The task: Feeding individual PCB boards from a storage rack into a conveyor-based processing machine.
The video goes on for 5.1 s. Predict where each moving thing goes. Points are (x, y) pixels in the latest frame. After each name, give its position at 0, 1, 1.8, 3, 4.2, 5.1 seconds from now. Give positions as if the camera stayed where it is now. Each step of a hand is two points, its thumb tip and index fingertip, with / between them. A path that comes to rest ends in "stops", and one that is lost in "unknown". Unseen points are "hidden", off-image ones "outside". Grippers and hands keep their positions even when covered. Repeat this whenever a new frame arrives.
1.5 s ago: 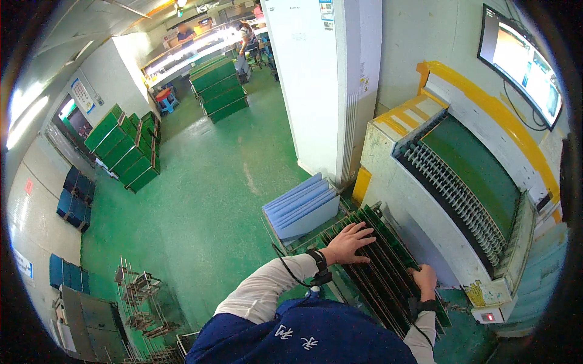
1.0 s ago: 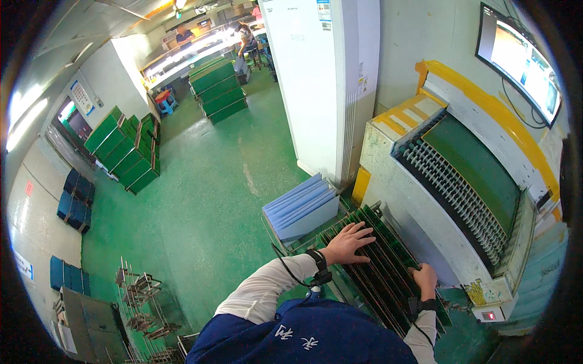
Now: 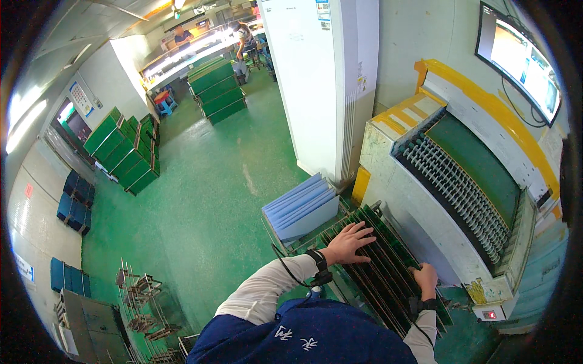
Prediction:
green PCB panel: (399, 252) (404, 253) (394, 255) (457, 218) (470, 197) (466, 191)
right hand: (409, 269)/(421, 267) (408, 266)/(416, 268) (430, 265)/(438, 264) (462, 242)/(461, 242) (451, 223)/(441, 223) (453, 220)/(444, 220)

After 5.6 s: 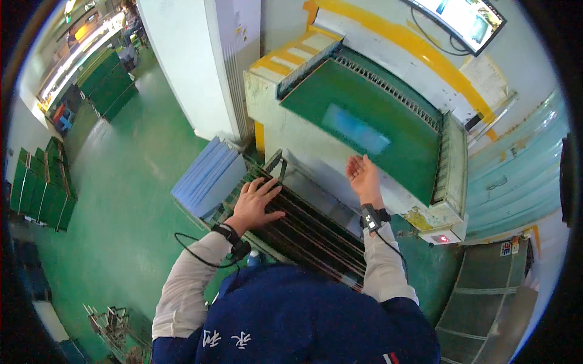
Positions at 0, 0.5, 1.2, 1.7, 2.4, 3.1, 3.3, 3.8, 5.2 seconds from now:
green PCB panel: hidden (314, 209) (311, 203) (315, 201) (314, 195) stops
right hand: (365, 155)/(354, 158) (322, 212)/(327, 211) (325, 211)/(332, 212) (328, 211)/(336, 211) stops

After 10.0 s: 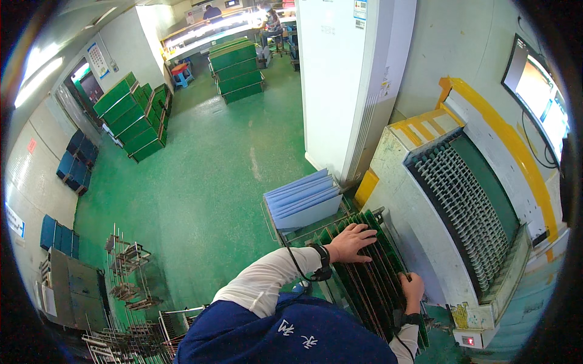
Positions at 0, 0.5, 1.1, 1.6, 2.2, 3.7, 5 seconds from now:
green PCB panel: (393, 257) (393, 257) (388, 264) (401, 264) (499, 205) (484, 210) (485, 203)
right hand: (400, 275)/(406, 277) (401, 273)/(407, 276) (397, 281)/(403, 284) (437, 275)/(446, 278) (513, 283)/(513, 275) (461, 231)/(451, 230) (457, 228)/(467, 221)

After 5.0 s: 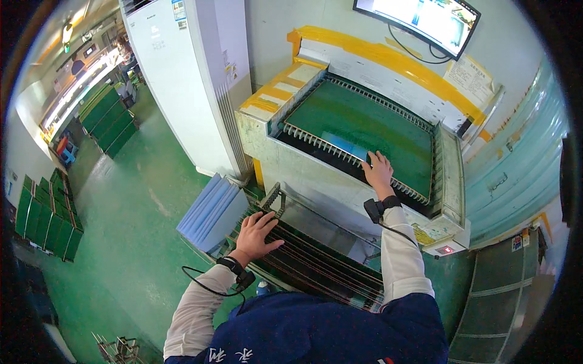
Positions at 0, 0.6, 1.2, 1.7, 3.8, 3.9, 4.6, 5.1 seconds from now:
green PCB panel: (366, 133) (341, 136) stops
right hand: (362, 164)/(370, 152) (351, 181)/(355, 173) (324, 242)/(329, 243) (327, 240)/(335, 242) (324, 239)/(334, 239) (324, 239)/(334, 238) (327, 236)/(337, 237) (328, 235)/(338, 237)

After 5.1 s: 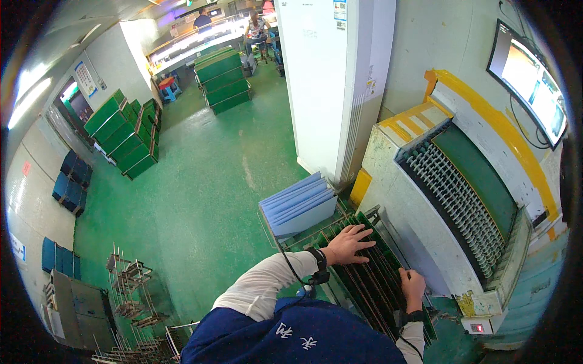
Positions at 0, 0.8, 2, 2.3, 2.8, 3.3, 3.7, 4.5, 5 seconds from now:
green PCB panel: (391, 258) (391, 257) (391, 257) (391, 258) (391, 258) (391, 258) (391, 258) (436, 238) (483, 194)
right hand: (401, 269)/(407, 275) (402, 269)/(407, 276) (401, 269)/(406, 276) (402, 270)/(407, 276) (402, 270)/(406, 276) (400, 271)/(407, 274) (400, 275)/(406, 277) (475, 272)/(479, 275) (485, 263)/(491, 255)

